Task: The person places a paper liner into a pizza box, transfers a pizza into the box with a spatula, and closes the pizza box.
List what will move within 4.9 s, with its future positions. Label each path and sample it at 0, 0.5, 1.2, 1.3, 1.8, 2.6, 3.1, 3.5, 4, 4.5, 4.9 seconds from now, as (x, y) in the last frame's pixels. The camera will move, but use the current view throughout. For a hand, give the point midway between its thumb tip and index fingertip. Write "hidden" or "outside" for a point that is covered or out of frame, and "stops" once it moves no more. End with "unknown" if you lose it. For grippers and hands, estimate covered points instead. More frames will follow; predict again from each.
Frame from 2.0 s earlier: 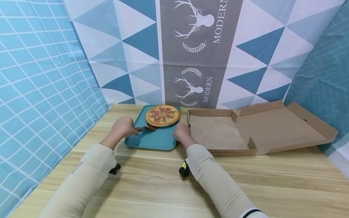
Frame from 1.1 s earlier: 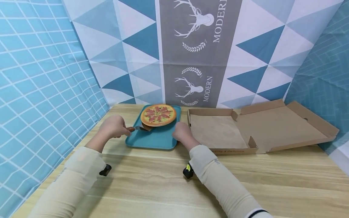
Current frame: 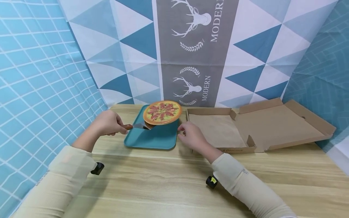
round toy pizza: (162, 113) (173, 114) (190, 115) (191, 114) (202, 115) (212, 117) (213, 119) (210, 121) (209, 123) (211, 128) (213, 129)
metal spatula with wooden handle: (145, 126) (153, 126) (168, 125) (169, 125) (179, 123) (190, 123) (190, 123) (189, 124) (189, 126) (191, 129) (194, 130)
left hand: (120, 133) (128, 133) (144, 129) (145, 129) (156, 126) (170, 123) (170, 122) (169, 122) (168, 123) (171, 125) (174, 126)
right hand: (176, 134) (192, 135) (223, 134) (227, 134) (245, 133) (253, 142) (250, 144) stops

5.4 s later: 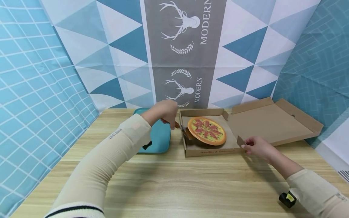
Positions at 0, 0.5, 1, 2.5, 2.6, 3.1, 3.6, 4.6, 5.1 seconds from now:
metal spatula with wooden handle: (187, 133) (186, 128) (186, 126) (183, 129) (181, 129) (175, 128) (170, 128) (163, 130) (152, 132)
left hand: (168, 127) (171, 118) (173, 112) (166, 112) (164, 111) (156, 112) (146, 114) (135, 134) (124, 139)

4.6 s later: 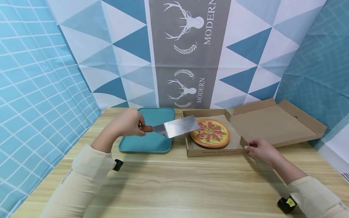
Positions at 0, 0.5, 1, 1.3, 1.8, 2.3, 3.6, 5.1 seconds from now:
metal spatula with wooden handle: (167, 130) (155, 131) (147, 130) (145, 129) (143, 124) (141, 123) stops
left hand: (138, 134) (127, 138) (121, 138) (118, 137) (121, 131) (121, 128) (173, 119) (180, 122)

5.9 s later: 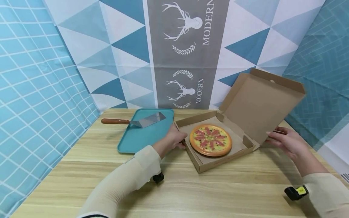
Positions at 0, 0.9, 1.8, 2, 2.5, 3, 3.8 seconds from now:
round toy pizza: (210, 140) (211, 141) (213, 150) (212, 152) (211, 153) (211, 153) (205, 145)
cardboard pizza box: (236, 127) (235, 125) (225, 127) (221, 128) (216, 128) (216, 127) (204, 121)
left hand: (180, 132) (175, 125) (169, 145) (166, 151) (181, 124) (189, 100) (176, 91)
right hand: (270, 130) (266, 131) (254, 124) (249, 124) (245, 120) (243, 119) (230, 106)

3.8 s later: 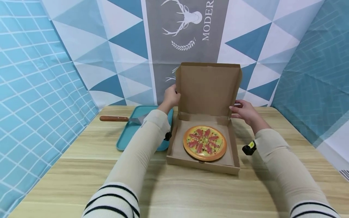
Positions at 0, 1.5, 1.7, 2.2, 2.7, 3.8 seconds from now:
left hand: (175, 88) (171, 102) (169, 101) (167, 85) (168, 92) (169, 110)
right hand: (230, 104) (228, 112) (232, 110) (239, 94) (239, 98) (239, 113)

